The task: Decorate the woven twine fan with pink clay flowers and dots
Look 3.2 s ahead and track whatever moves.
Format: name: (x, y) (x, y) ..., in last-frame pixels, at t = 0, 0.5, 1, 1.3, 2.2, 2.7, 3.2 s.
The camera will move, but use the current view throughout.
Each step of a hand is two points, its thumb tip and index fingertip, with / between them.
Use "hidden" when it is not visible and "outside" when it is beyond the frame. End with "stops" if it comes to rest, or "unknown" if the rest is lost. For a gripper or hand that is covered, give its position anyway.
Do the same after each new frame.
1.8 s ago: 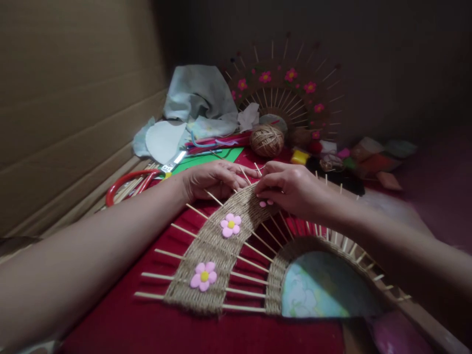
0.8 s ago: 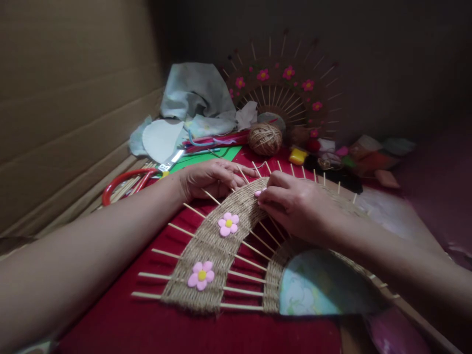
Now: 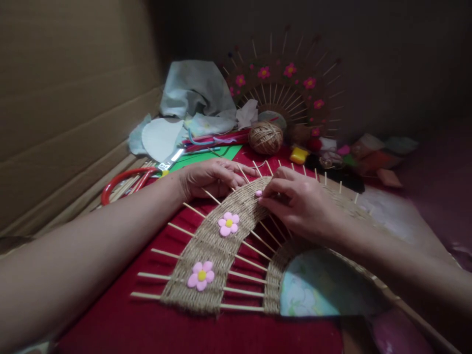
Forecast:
right hand: (264, 198)/(267, 202) (269, 192)/(268, 195) (264, 197)/(261, 201) (263, 198)/(260, 203) (279, 195)/(262, 192) (270, 197)/(262, 201) (274, 197)/(259, 201)

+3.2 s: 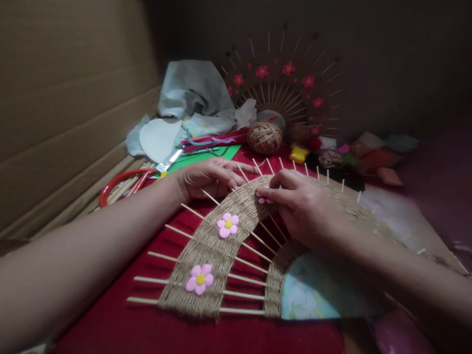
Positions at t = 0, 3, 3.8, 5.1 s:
woven twine fan with pale pink flowers: (274, 237) (282, 245) (284, 247) (284, 251)
small pink clay flower: (264, 199) (273, 193) (272, 195) (270, 201)
left hand: (236, 186)/(260, 172) (260, 192)/(266, 197) (259, 193)/(264, 191) (257, 203)/(274, 195)
right hand: (273, 197)/(258, 202) (275, 227)/(262, 204) (279, 229)/(269, 207) (277, 217)/(267, 196)

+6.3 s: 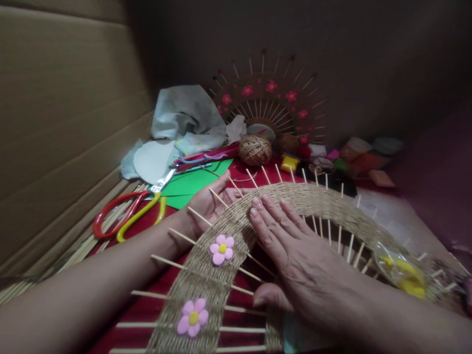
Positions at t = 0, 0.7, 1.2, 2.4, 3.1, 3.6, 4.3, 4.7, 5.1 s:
right hand: (249, 300)/(250, 214) (271, 290)/(270, 201) (259, 312)/(251, 218) (269, 312)/(262, 219) (272, 305)/(265, 213) (285, 230)/(269, 201) (262, 217)/(259, 216) (278, 212)/(272, 216) (263, 214)/(259, 222)

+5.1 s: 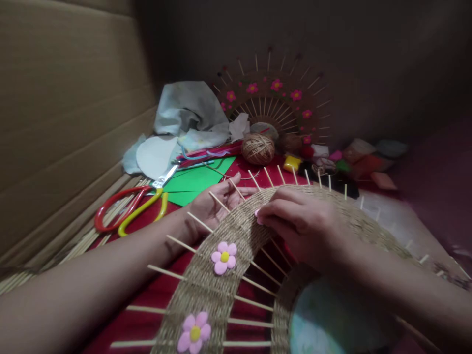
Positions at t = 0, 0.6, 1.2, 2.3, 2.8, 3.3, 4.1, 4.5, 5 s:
woven twine fan with pale pink flowers: (280, 264) (279, 265) (290, 258) stops
yellow clay in clear plastic bag: (407, 274) (407, 274) (407, 274) (407, 274) (407, 274) (407, 274) (390, 289) (384, 287) (406, 313)
left hand: (242, 180)/(269, 193) (241, 181)/(263, 192) (236, 163)/(242, 171) outside/(438, 331) (459, 294)/(438, 290) unknown
right hand: (265, 215)/(260, 223) (293, 222)/(286, 230) (462, 245)/outside outside/(456, 250) outside outside/(444, 241) (421, 312)/(394, 254) (408, 311)/(396, 254) (443, 347)/(401, 260)

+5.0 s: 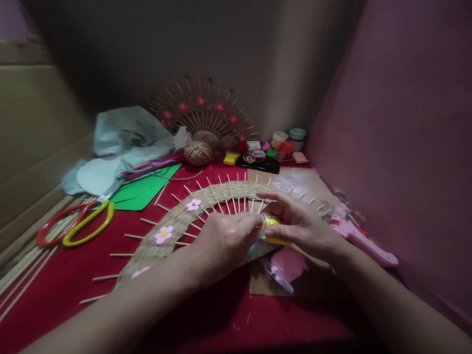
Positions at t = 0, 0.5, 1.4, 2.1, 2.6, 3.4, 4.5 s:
yellow clay in clear plastic bag: (272, 229) (278, 216) (289, 207) (283, 206) stops
small yellow clay dot: hidden (251, 203) (186, 169) hidden hidden (185, 187) (193, 204)
left hand: (259, 231)/(259, 233) (250, 208)/(250, 208) (190, 160)/(192, 173) (177, 175)/(177, 177) (180, 180)/(183, 183) (188, 189)/(189, 183) (196, 206)/(198, 205)
right hand: (264, 232)/(257, 198) (274, 217)/(265, 189) (285, 214)/(276, 192) (241, 224)/(230, 205) (247, 224)/(235, 216) stops

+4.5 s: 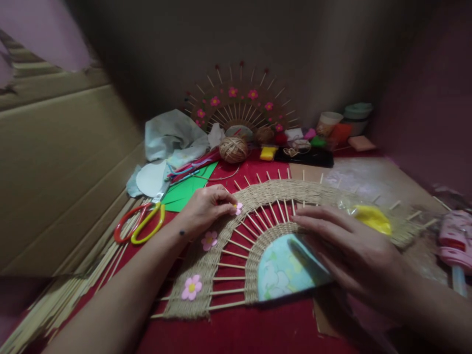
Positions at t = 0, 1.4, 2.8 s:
left hand: (239, 208)/(241, 207) (235, 204)/(231, 205) (237, 220)/(238, 219)

